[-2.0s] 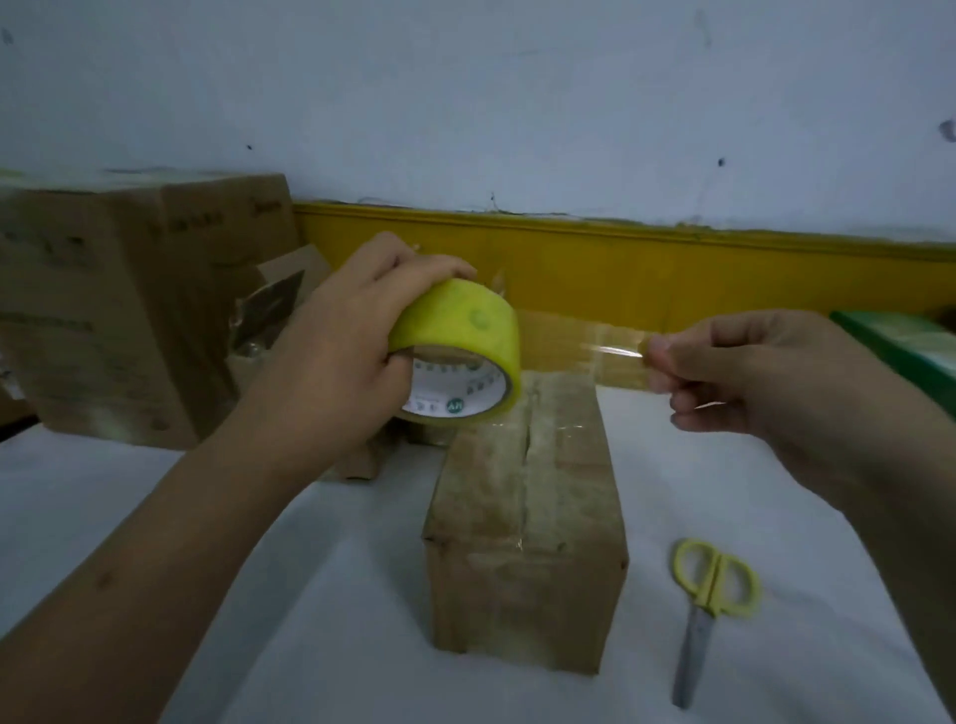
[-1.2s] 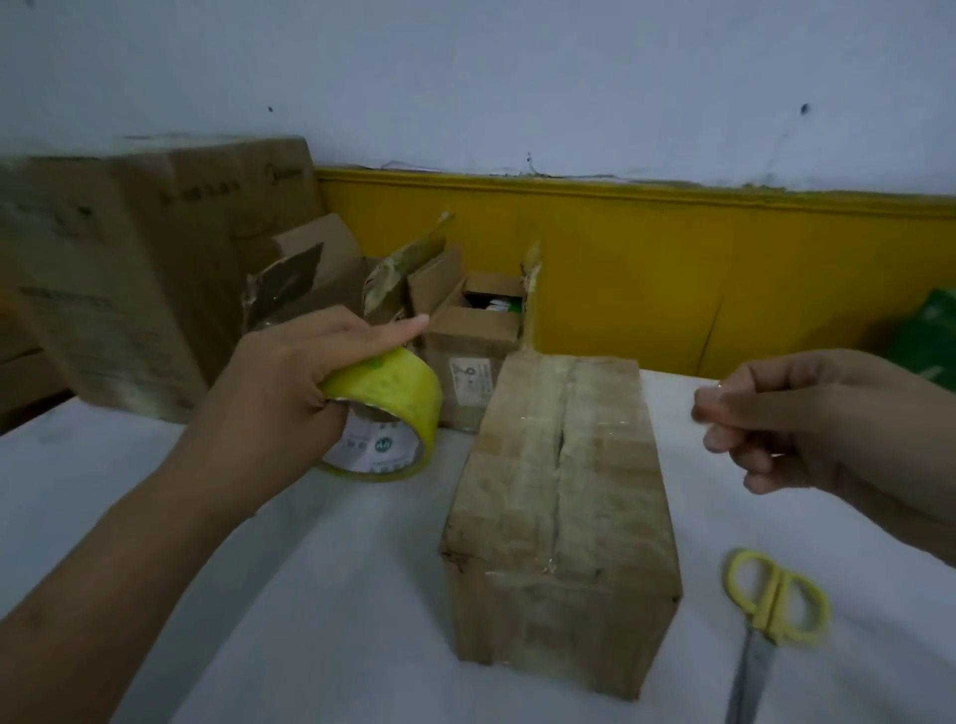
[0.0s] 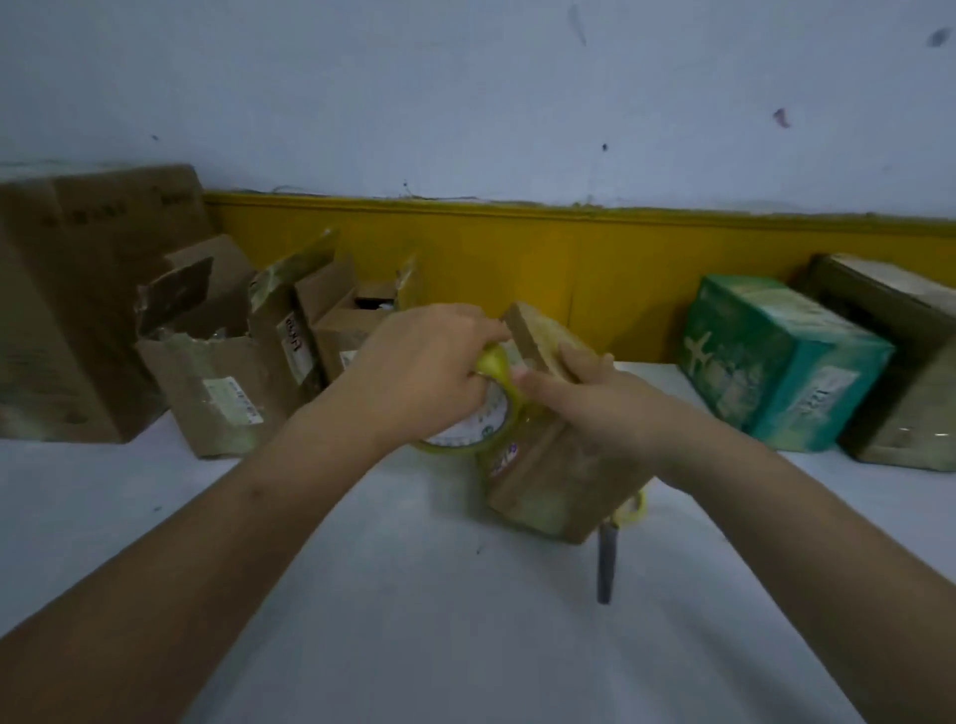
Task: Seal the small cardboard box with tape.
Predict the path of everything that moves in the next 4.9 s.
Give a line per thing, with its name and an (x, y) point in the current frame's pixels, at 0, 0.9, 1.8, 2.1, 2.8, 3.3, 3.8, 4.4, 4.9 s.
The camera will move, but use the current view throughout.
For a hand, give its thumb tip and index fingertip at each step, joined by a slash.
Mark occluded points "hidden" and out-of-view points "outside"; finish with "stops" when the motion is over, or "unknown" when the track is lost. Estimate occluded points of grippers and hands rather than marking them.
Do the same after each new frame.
yellowish tape roll: (471, 403) (507, 475) (513, 330) (389, 349) (393, 458) (461, 434) (503, 467) (427, 353) (437, 339)
small cardboard box with large shipping label: (565, 436) (614, 437) (520, 426) (512, 415) (505, 409) (567, 392) (598, 401) (509, 397) (503, 413)
left hand: (479, 356)/(517, 329) (493, 432)/(548, 361) (481, 340)/(489, 335) (378, 333)/(381, 321) (366, 427)/(384, 407) (437, 405)/(467, 355) (505, 424)/(536, 387) (396, 321)/(405, 308) (443, 320)/(446, 284)
right hand: (506, 353)/(548, 335) (661, 381)/(641, 401) (558, 348)/(526, 347) (560, 363)/(552, 348) (485, 385)/(547, 351) (620, 335)/(616, 372) (649, 362)/(637, 384) (570, 348)/(541, 336) (549, 360)/(533, 381)

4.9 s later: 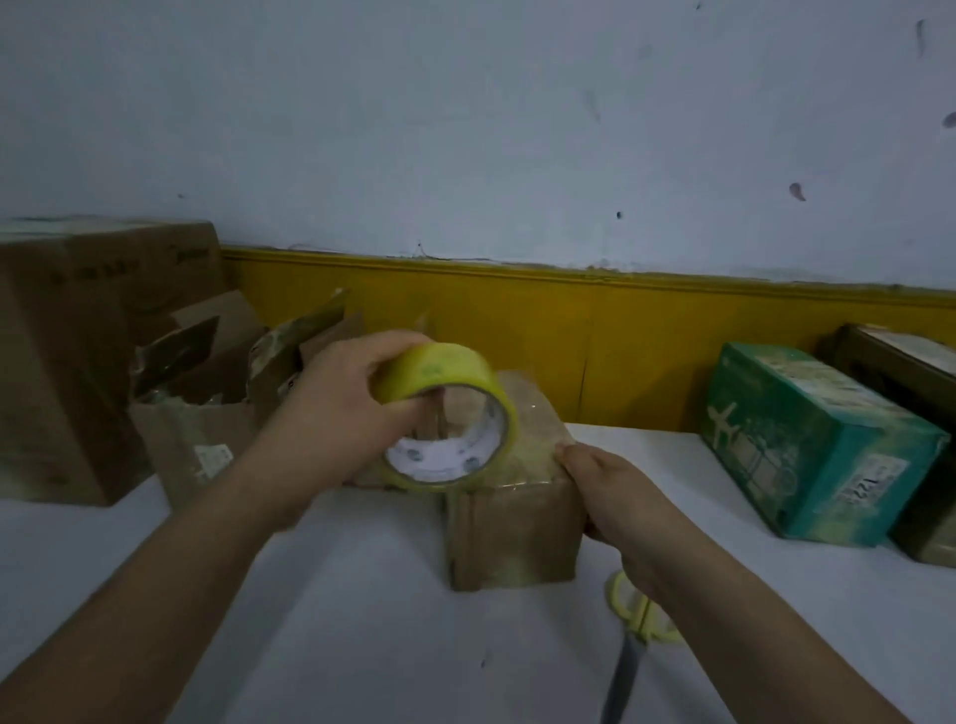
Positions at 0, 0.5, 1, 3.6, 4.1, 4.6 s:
yellowish tape roll: (445, 417) (463, 555) (532, 577) (532, 574) (531, 577) (534, 585)
small cardboard box with large shipping label: (514, 490) (511, 464) stops
yellow-handled scissors: (635, 637) (635, 637) (623, 630) (627, 509) (633, 509) (628, 499)
left hand: (452, 395)/(457, 359) (481, 480)/(464, 517) (553, 506)/(541, 509) (566, 500)/(572, 517) (563, 506)/(572, 522) (563, 512)/(570, 526)
right hand: (565, 435)/(547, 457) (589, 399)/(583, 437) (684, 615)/(630, 589) (620, 511)/(651, 584) (626, 506)/(654, 567) (627, 515)/(639, 543)

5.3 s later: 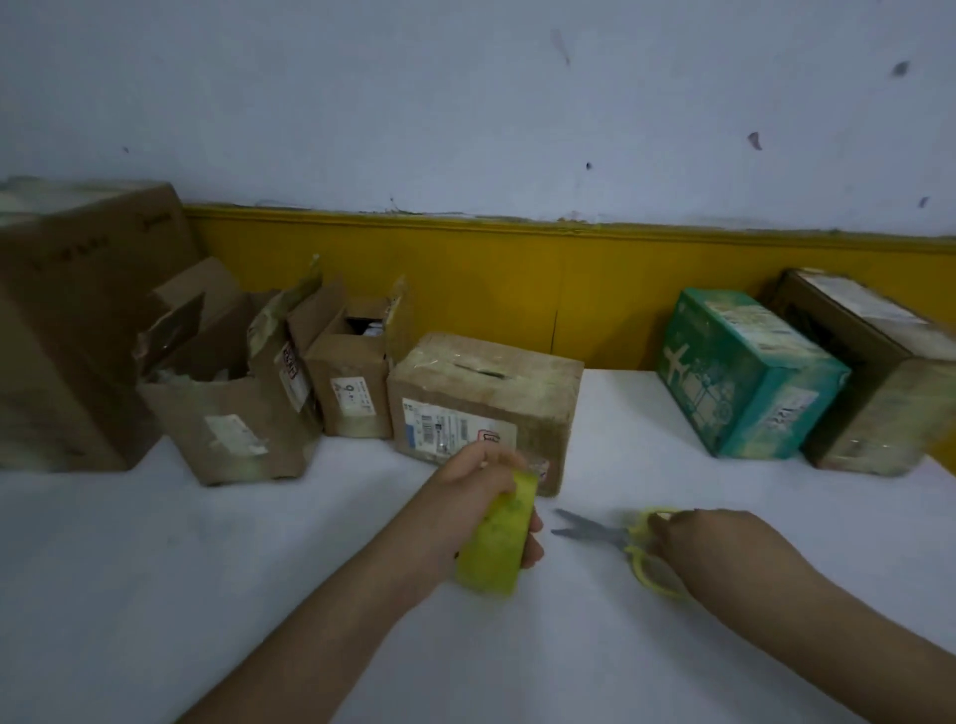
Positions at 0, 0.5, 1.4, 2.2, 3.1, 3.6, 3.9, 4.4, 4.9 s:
yellowish tape roll: (497, 531) outside outside hidden hidden hidden hidden hidden hidden
small cardboard box with large shipping label: (485, 411) (485, 411) (485, 411) (489, 413) (517, 435) (516, 436) (531, 401) (535, 398) (589, 381)
yellow-handled scissors: (627, 540) (595, 534) stops
left hand: (511, 485)/(528, 472) outside/(319, 708) outside (471, 422)/(474, 383) (517, 407)/(493, 330) (515, 382)/(490, 371) (499, 343)/(503, 337) (499, 375)/(515, 354) (588, 409)/(540, 343)
right hand: (647, 568)/(664, 544) (297, 681)/(307, 695) outside (518, 431)/(525, 389) (574, 443)/(562, 413) (578, 388)/(572, 401) (570, 372)/(598, 326) (591, 374)/(561, 374) (618, 393)/(585, 393)

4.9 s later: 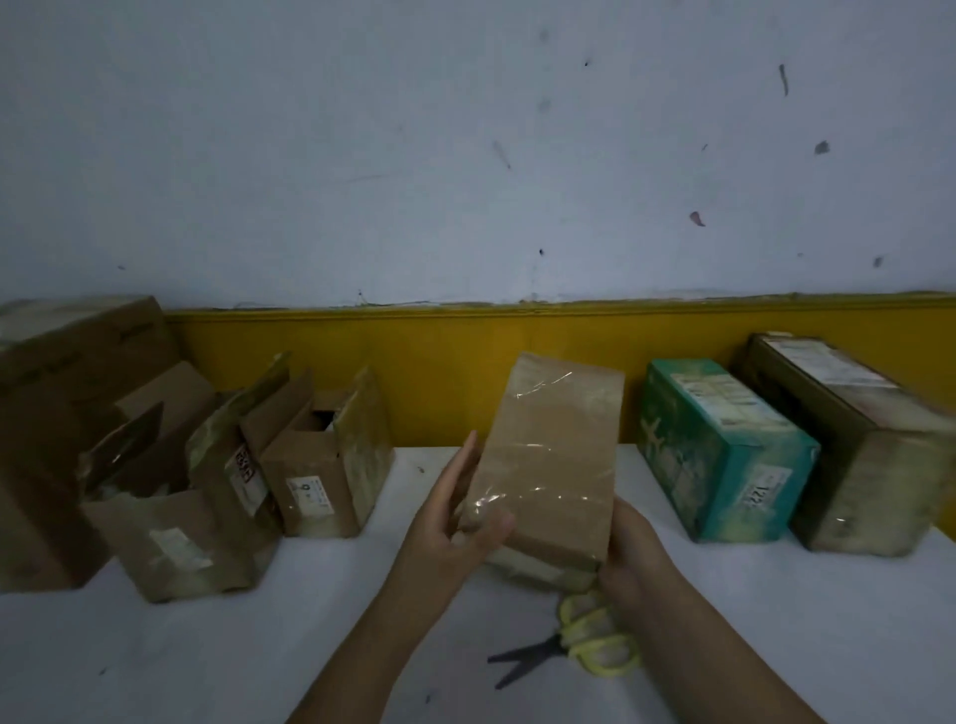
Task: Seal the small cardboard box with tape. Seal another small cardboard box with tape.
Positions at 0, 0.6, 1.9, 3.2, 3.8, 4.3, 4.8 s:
small cardboard box with large shipping label: (547, 467) (511, 426) (618, 447) (606, 437) stops
small cardboard box with open flaps: (324, 464) (324, 464) (324, 464) (337, 641) (334, 634) stops
left hand: (519, 511)/(483, 436) (448, 454)/(454, 434) (379, 390)/(368, 370) (219, 682)/(207, 592) outside outside outside
right hand: (580, 478)/(549, 477) (550, 454)/(563, 404) (539, 408)/(542, 384) (250, 673)/(287, 635) outside outside outside

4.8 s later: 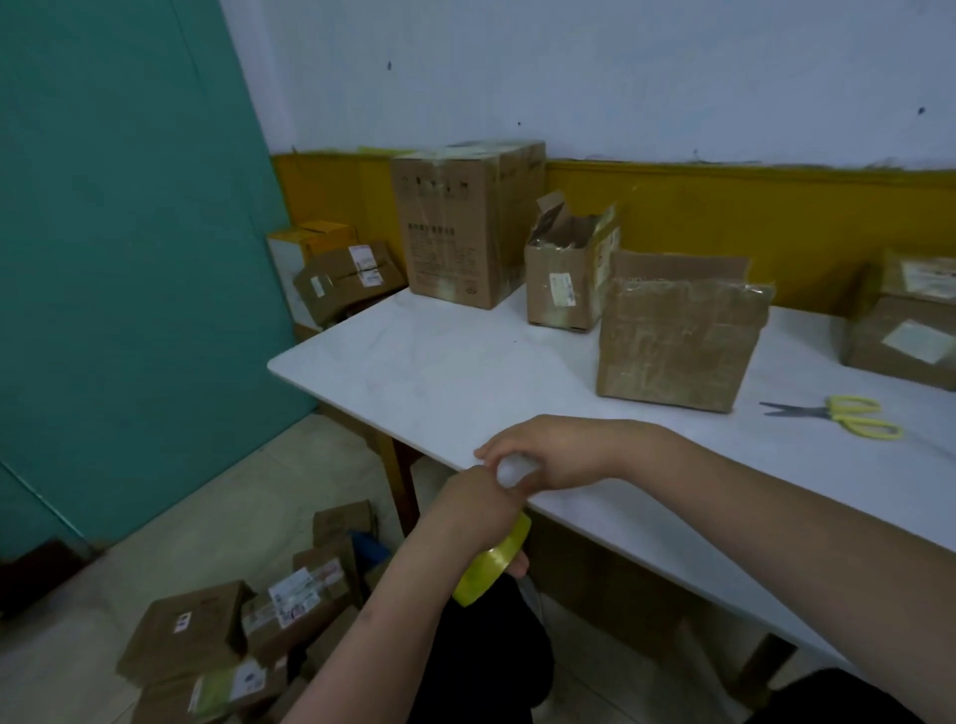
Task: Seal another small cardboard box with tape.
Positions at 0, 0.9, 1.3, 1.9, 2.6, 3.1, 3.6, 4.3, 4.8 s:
yellowish tape roll: (491, 555) (606, 374) (695, 368) (749, 326) (720, 324) (674, 309) (687, 327) (681, 344) (678, 329)
small cardboard box with open flaps: (678, 334) (678, 334) (678, 334) (686, 325) (659, 319) (664, 319) (666, 311) (667, 308) (664, 304)
left hand: (519, 494)/(512, 505) (636, 336)/(643, 349) (717, 337)/(713, 315) (710, 306)/(714, 289) (686, 299)/(689, 287) (675, 298)/(673, 288) (676, 297)/(677, 289) (674, 298)/(670, 281) (612, 271)/(598, 299)
right hand: (507, 487)/(480, 466) (646, 335)/(628, 329) (733, 306)/(734, 300) (750, 274)/(706, 241) (707, 276)/(675, 254) (671, 253)/(641, 229) (669, 249)/(637, 229) (665, 266)/(664, 270) (652, 278)/(674, 289)

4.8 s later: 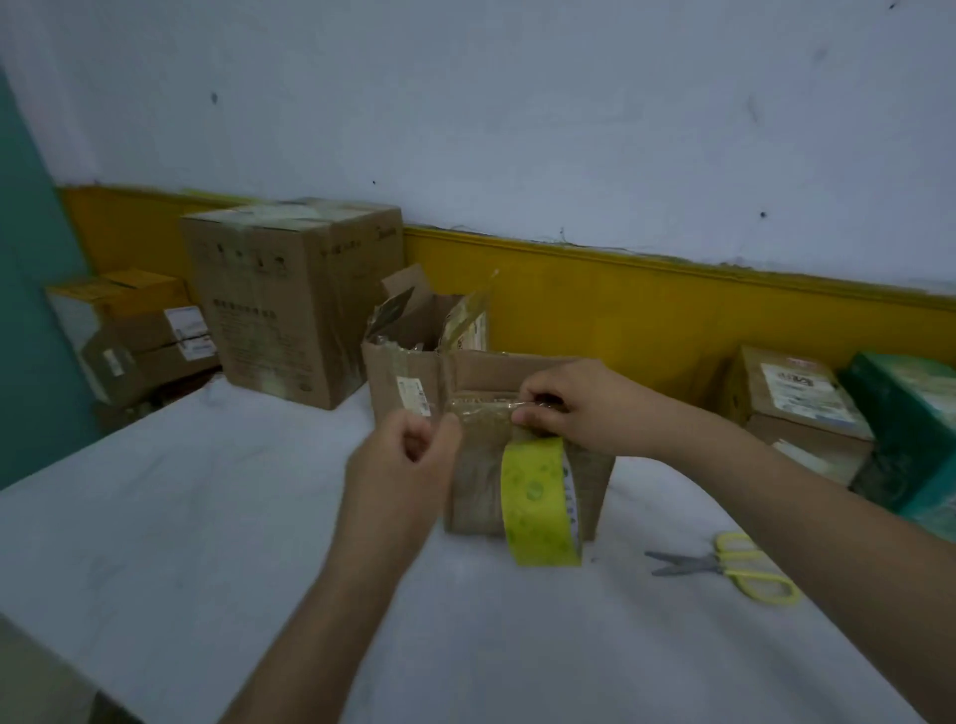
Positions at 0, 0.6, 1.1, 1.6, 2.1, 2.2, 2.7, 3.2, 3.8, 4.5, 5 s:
yellowish tape roll: (541, 502) (505, 533) (508, 537) (527, 525) (525, 520) (528, 519) (530, 526) (529, 530) stops
yellow-handled scissors: (719, 563) (719, 563) (719, 563) (722, 562) (739, 555) (696, 545) (603, 482) (604, 470) (593, 461) (646, 542) (646, 542)
small cardboard box with open flaps: (526, 448) (522, 454) (528, 446) (532, 439) (532, 439) (532, 439) (532, 439) (532, 439) (532, 439) (532, 439) (500, 427)
left hand: (451, 416)/(435, 454) (535, 477)/(543, 522) (528, 474)/(537, 513) (538, 466)/(527, 460) (532, 476)/(535, 456) (532, 476)/(534, 456) (553, 478)/(544, 468) (550, 477)/(542, 474) (550, 476)/(547, 474) (541, 486)/(543, 479) (545, 489)/(546, 481)
right hand: (509, 412)/(538, 426) (492, 418)/(520, 440) (490, 440)/(528, 435) (754, 581)/(730, 565) (751, 580)/(764, 575) (724, 564)/(704, 546) (602, 486)/(617, 514) (607, 476)/(611, 497) (600, 469)/(596, 481) (600, 462)/(657, 472) (508, 436)/(498, 371)

